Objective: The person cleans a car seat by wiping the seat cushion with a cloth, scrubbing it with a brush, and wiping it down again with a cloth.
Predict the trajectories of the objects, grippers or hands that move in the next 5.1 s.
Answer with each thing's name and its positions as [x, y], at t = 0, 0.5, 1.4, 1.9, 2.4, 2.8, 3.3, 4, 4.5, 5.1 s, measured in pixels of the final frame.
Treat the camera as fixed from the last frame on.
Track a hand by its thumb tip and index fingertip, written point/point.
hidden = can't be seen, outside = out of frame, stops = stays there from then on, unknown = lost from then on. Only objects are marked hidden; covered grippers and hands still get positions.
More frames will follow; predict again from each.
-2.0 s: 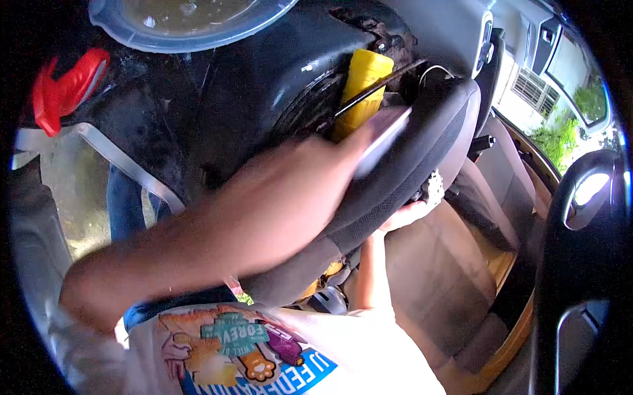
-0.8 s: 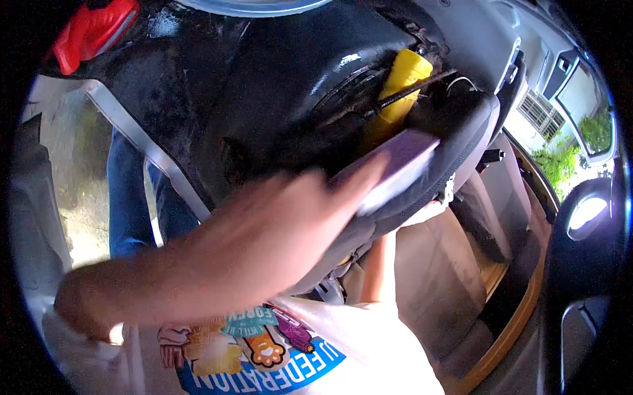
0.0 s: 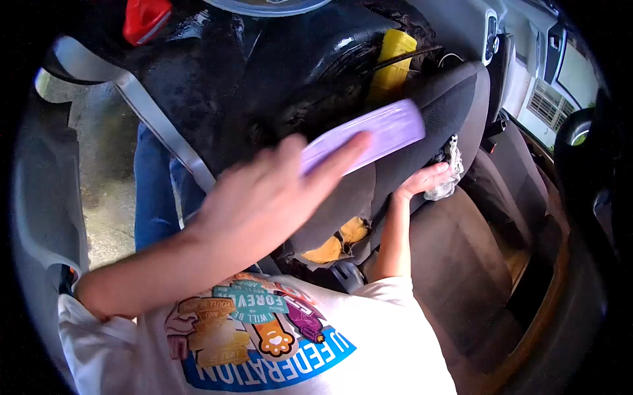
lilac scrub brush: [356, 141] [351, 144] [478, 97] [464, 85] [391, 64] [403, 66] outside outside [470, 60] [484, 79]
left hand: [287, 174]/[357, 132] [283, 183]/[358, 142] [459, 92]/[491, 94] [447, 85]/[468, 74] [401, 76]/[396, 66] [418, 82]/[413, 75] outside outside [469, 64]/[456, 64] [469, 79]/[488, 72]

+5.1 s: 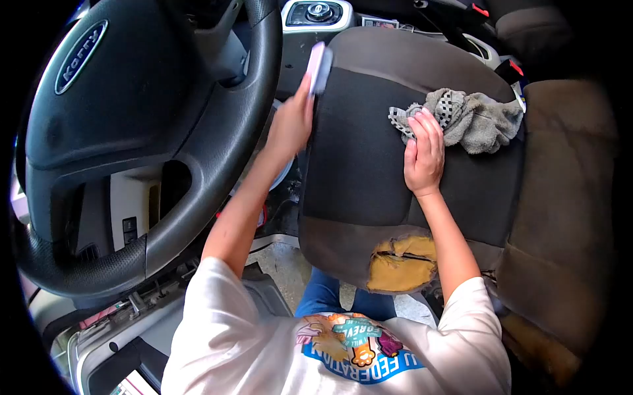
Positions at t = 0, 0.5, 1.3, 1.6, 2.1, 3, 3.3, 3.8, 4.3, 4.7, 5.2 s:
lilac scrub brush: [315, 77] [342, 51] [316, 145] [249, 140] [259, 140] [458, 57] [391, 24] [390, 20] [376, 30] [442, 56] [454, 62]
gray cloth with checkered trim: [465, 119] [465, 119] [465, 119] [465, 119] [470, 122] [434, 183] stops
left hand: [311, 101]/[307, 72] [332, 80]/[339, 52] [307, 180]/[300, 144] [256, 153]/[247, 143] [270, 151]/[257, 126] [360, 108]/[336, 74] [359, 107]/[336, 72] unknown
right hand: [410, 140]/[410, 120] [408, 141]/[411, 121] [406, 141]/[412, 122] [409, 139]/[411, 120] [416, 150]/[417, 147] [446, 60]/[448, 30] [393, 28]/[379, 8] [411, 26]/[401, 11] [378, 33]/[378, 21] [424, 49]/[430, 27] [459, 53]/[461, 59]

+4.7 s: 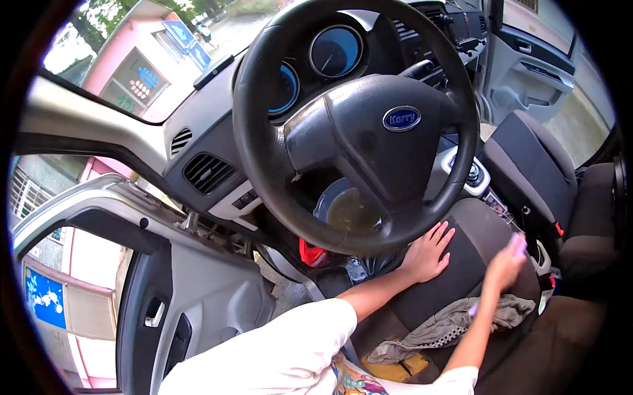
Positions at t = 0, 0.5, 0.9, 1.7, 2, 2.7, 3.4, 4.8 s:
lilac scrub brush: [513, 252] [516, 261] [531, 297] [495, 216] [525, 286] [500, 321] [387, 260] [492, 261]
right hand: [507, 241]/[520, 229] [523, 256]/[522, 260] [523, 299]/[540, 284] [489, 218]/[495, 204] [518, 285]/[530, 271] [506, 311]/[517, 301] [449, 298]/[467, 292] [475, 358]/[472, 361]

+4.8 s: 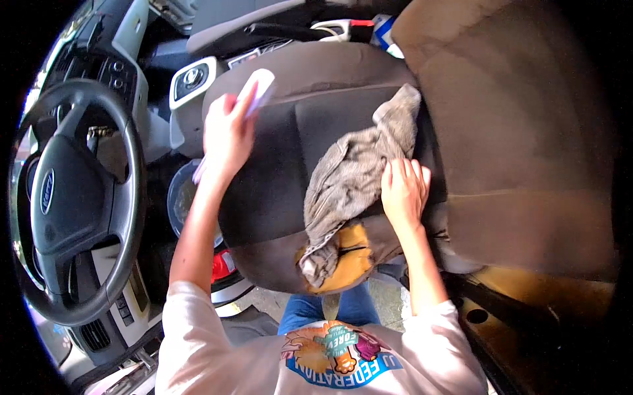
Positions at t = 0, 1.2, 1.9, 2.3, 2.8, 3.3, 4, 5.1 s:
lilac scrub brush: [252, 97] [340, 64] [372, 88] [333, 91] [278, 97] [251, 95] [279, 67] [302, 51]
left hand: [248, 116]/[257, 83] [362, 59]/[364, 45] [404, 92]/[418, 77] [349, 94]/[378, 76] [284, 100]/[318, 77] [263, 100]/[282, 71] [284, 78]/[287, 51] [303, 55]/[298, 42]
right hand: [387, 164]/[392, 169] [397, 168]/[403, 174] stops

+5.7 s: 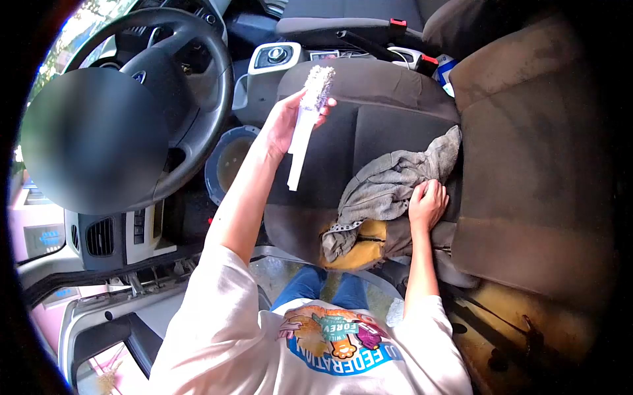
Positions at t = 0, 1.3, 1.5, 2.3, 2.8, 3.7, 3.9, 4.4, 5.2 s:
lilac scrub brush: [310, 111] [237, 158] stops
gray cloth with checkered trim: [386, 188] [389, 190] [409, 183] [397, 88] [391, 88] [441, 122] [381, 113] [415, 127] [420, 139]
left hand: [303, 88]/[328, 88] [288, 131]/[289, 122] [290, 124]/[288, 115] stops
right hand: [424, 181]/[427, 189] [405, 186]/[418, 169] [437, 172]/[449, 163] [389, 70]/[391, 59] [401, 85]/[392, 62] [440, 117]/[445, 113] [381, 106]/[386, 98] [432, 123]/[433, 116] [437, 161]/[440, 148]

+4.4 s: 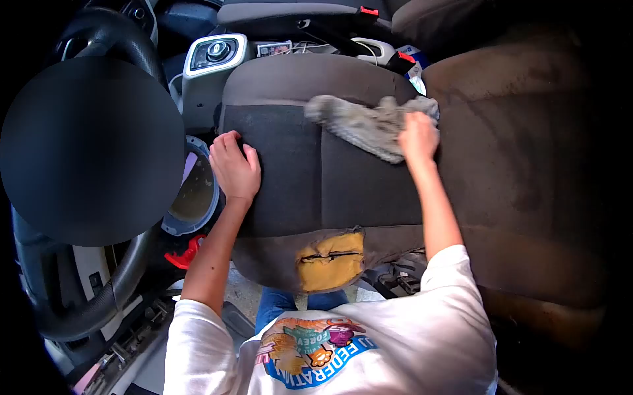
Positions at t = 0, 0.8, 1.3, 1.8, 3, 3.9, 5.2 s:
gray cloth with checkered trim: [381, 126] [387, 141] [367, 130] [376, 151] [339, 223] [236, 240] [245, 252]
left hand: [246, 146]/[237, 136] [245, 145]/[237, 135] [246, 143]/[237, 134] [245, 144]/[237, 134] [207, 174]/[203, 161] [218, 297]/[223, 292] [225, 327]/[229, 322]
right hand: [403, 126]/[404, 118] [409, 166]/[412, 153] [380, 127]/[392, 118] [395, 133]/[406, 132] [359, 220]/[361, 205] [229, 282]/[224, 276] [245, 279]/[234, 274]

